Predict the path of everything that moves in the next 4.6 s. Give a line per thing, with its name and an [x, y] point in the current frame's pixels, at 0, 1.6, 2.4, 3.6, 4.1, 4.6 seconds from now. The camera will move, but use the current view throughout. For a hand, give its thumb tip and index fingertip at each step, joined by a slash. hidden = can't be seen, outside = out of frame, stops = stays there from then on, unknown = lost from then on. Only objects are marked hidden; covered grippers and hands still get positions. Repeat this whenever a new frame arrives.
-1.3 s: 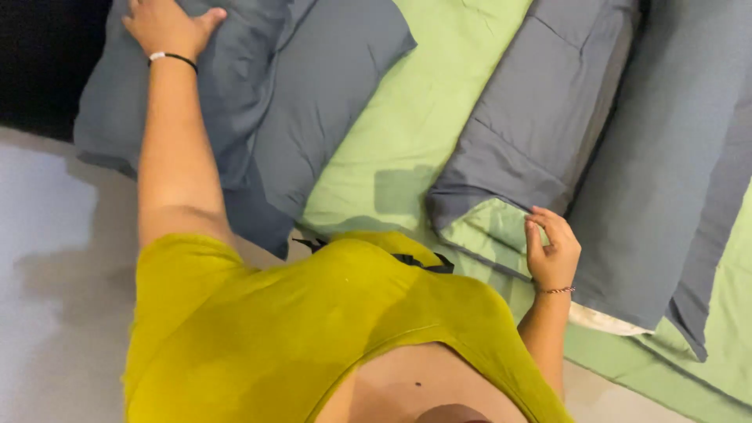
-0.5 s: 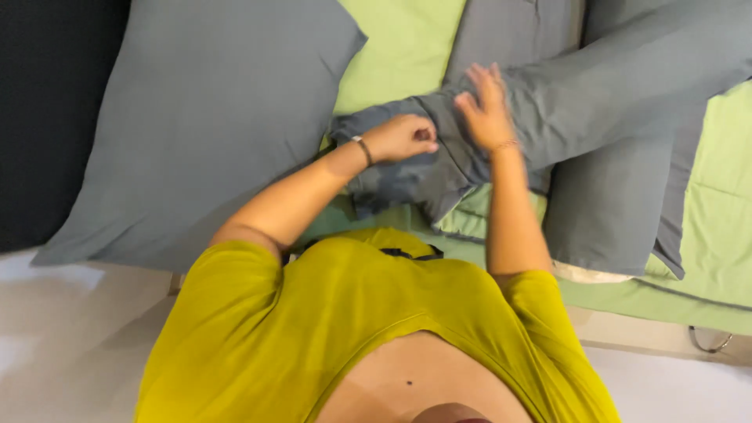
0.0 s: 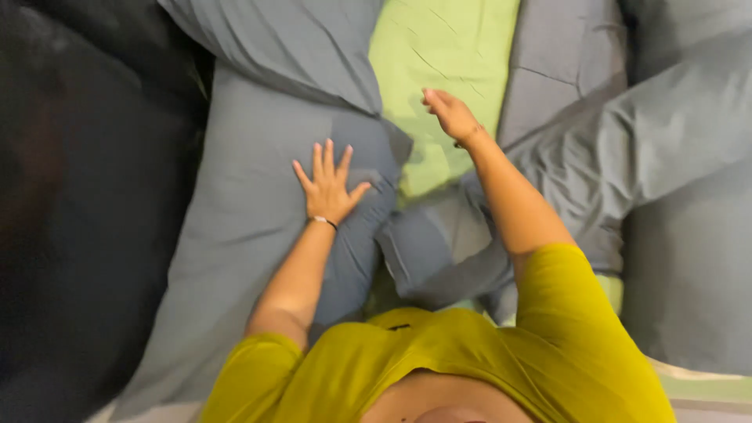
long gray pillow in loose wrinkled cover: [605, 165] [605, 165] [605, 165] [589, 214] [609, 211] [391, 235]
gray rectangular pillow: [270, 229] [270, 229] [289, 136] [278, 301] stops
gray rectangular pillow: [294, 41] outside hidden hidden hidden hidden
left hand: [368, 185]/[347, 147] outside [203, 135]/[174, 134] [429, 232]/[408, 197] [462, 287]/[436, 234] [363, 230]/[320, 201]
right hand: [428, 94]/[423, 93] outside [404, 146]/[401, 142] [539, 248]/[546, 245] [572, 208]/[549, 200] [424, 130]/[423, 128]

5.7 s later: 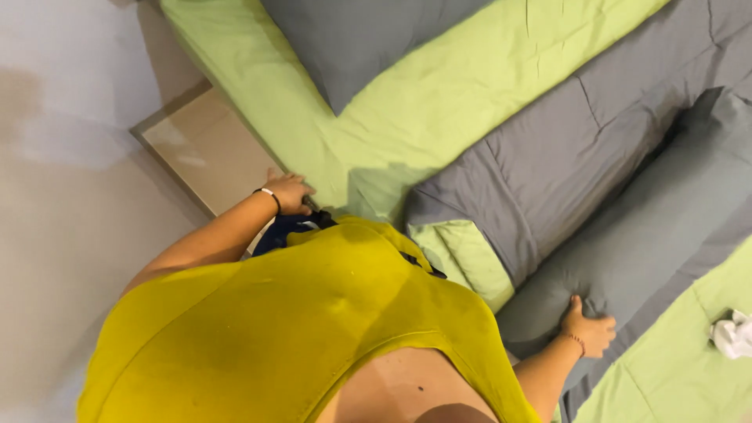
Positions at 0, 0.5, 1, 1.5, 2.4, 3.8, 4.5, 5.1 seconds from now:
gray bolster with white end: [646, 235] [589, 199] [503, 190] [534, 162] [499, 60] [390, 82] hidden hidden
gray and green comforter: [576, 147] [576, 147] [576, 147] [576, 147] [576, 147] [527, 275] [617, 388] [625, 360]
left hand: [312, 211]/[316, 189] [351, 162]/[351, 145] [372, 171]/[382, 141] [378, 157]/[382, 150] [394, 176]/[421, 126] [371, 203]/[383, 199] [418, 190]/[423, 148] [399, 173]/[392, 129]
right hand: [573, 295]/[602, 317] [606, 221]/[597, 232] [473, 241]/[453, 229] [556, 228]/[550, 192] [447, 137]/[486, 126] [445, 311]/[476, 309] [427, 312]/[425, 314] [489, 337]/[512, 341]

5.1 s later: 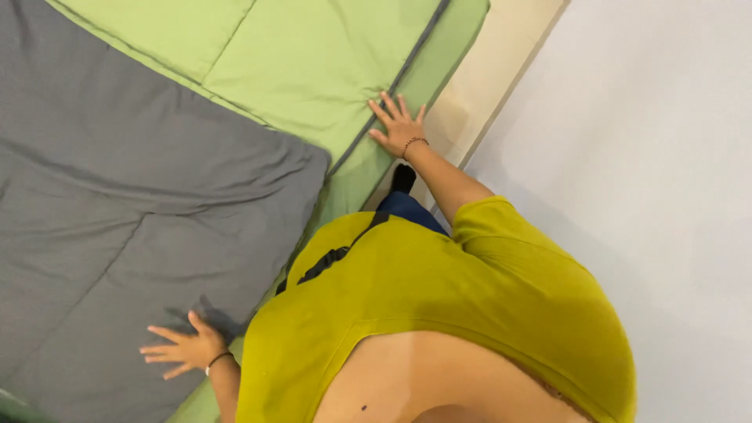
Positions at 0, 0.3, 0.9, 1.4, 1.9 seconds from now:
gray and green comforter: [170, 153] [72, 233] [1, 221] [11, 204] [11, 204]
left hand: [192, 303]/[149, 320] [260, 241]/[221, 221] [221, 241]/[184, 229] [190, 220]/[132, 212] [162, 230]/[103, 232]
right hand: [364, 137]/[365, 104] [300, 201]/[280, 178] [285, 155]/[270, 130] [344, 155]/[347, 147] [358, 151]/[359, 143]

